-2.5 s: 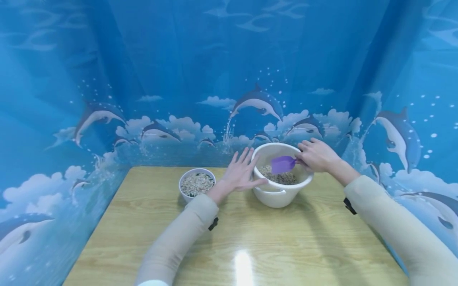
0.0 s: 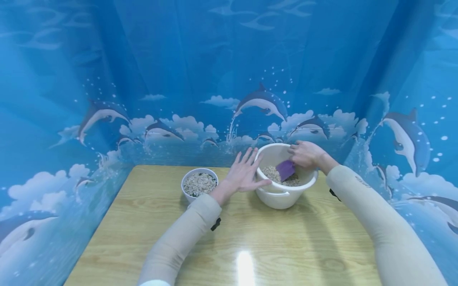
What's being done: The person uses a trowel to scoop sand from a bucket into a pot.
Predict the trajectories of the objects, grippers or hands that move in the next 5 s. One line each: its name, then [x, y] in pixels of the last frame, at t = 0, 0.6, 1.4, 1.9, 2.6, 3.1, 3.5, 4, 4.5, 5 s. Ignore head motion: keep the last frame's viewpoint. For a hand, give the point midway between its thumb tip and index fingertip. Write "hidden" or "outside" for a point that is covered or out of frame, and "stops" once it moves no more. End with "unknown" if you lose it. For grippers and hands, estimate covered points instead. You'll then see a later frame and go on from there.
purple plastic trowel: [288, 168] [286, 171] [279, 173] [277, 174] [276, 172] [277, 171] [277, 170] [279, 168] stops
right hand: [295, 163] [294, 166] [285, 170] [283, 173] [283, 172] [285, 170] [287, 170] [292, 168] [294, 167] [295, 167]

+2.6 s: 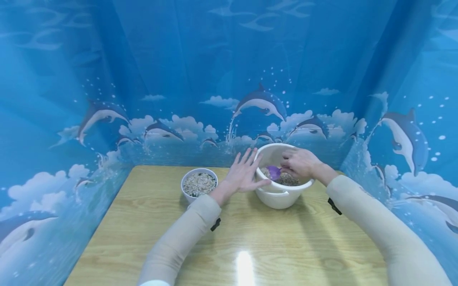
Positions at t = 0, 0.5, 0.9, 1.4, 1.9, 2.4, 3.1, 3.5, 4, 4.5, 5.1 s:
purple plastic trowel: [276, 172] [276, 171] [276, 170] [279, 168] [280, 167] [280, 165] [279, 165] [278, 164] [276, 162] [271, 162] [263, 164]
right hand: [282, 172] [284, 170] [286, 170] [291, 168] [294, 167] [295, 167] [293, 165] [290, 164] [289, 163] [284, 163] [276, 165]

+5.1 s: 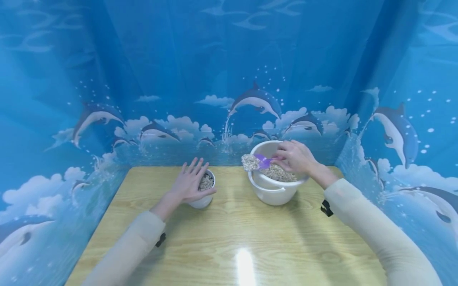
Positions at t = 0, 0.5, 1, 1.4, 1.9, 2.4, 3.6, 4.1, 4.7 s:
purple plastic trowel: [259, 162] [251, 164] [241, 167] [233, 169] [224, 173] [218, 176] [210, 178] stops
left hand: [211, 176] [200, 179] [194, 180] unknown
right hand: [272, 162] [265, 164] [253, 165] [246, 168] [237, 171] [230, 173] [223, 175] [220, 173] [219, 173]

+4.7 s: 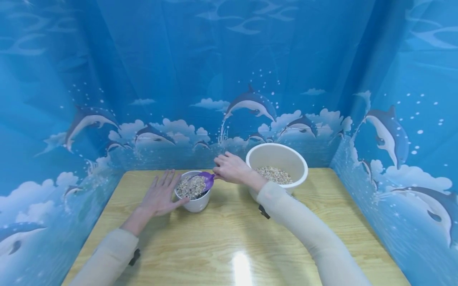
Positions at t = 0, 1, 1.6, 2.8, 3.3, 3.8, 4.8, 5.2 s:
purple plastic trowel: [204, 181] [204, 180] [205, 177] [206, 168] [204, 164] [204, 164] [215, 165] [223, 166]
right hand: [215, 176] [215, 174] [216, 170] [215, 162] [214, 159] [214, 157] [225, 160] [234, 163]

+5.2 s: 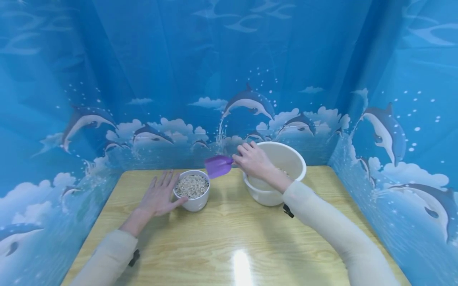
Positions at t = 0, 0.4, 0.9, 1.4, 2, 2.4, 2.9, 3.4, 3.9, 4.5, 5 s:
purple plastic trowel: [221, 165] [231, 164] [245, 163] [256, 162] [268, 158] [274, 156] [276, 158] [275, 161] [275, 164] [275, 168] [276, 170]
right hand: [233, 162] [243, 162] [259, 163] [268, 162] [282, 160] [288, 156] [290, 157] [290, 161] [287, 163] [286, 166] [286, 167]

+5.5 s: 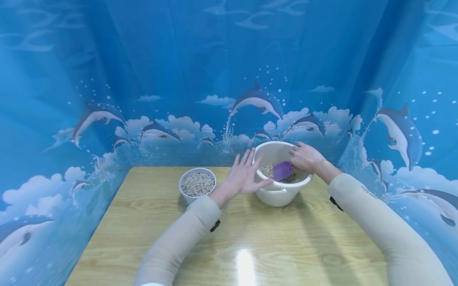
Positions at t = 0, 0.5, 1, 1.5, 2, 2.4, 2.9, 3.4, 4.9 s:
purple plastic trowel: [285, 169] [282, 171] [280, 172] [276, 173] [274, 173] [272, 173] [273, 173] [273, 171] [277, 167]
right hand: [296, 166] [292, 168] [290, 169] [284, 173] [282, 174] [281, 174] [282, 174] [283, 172] [289, 168]

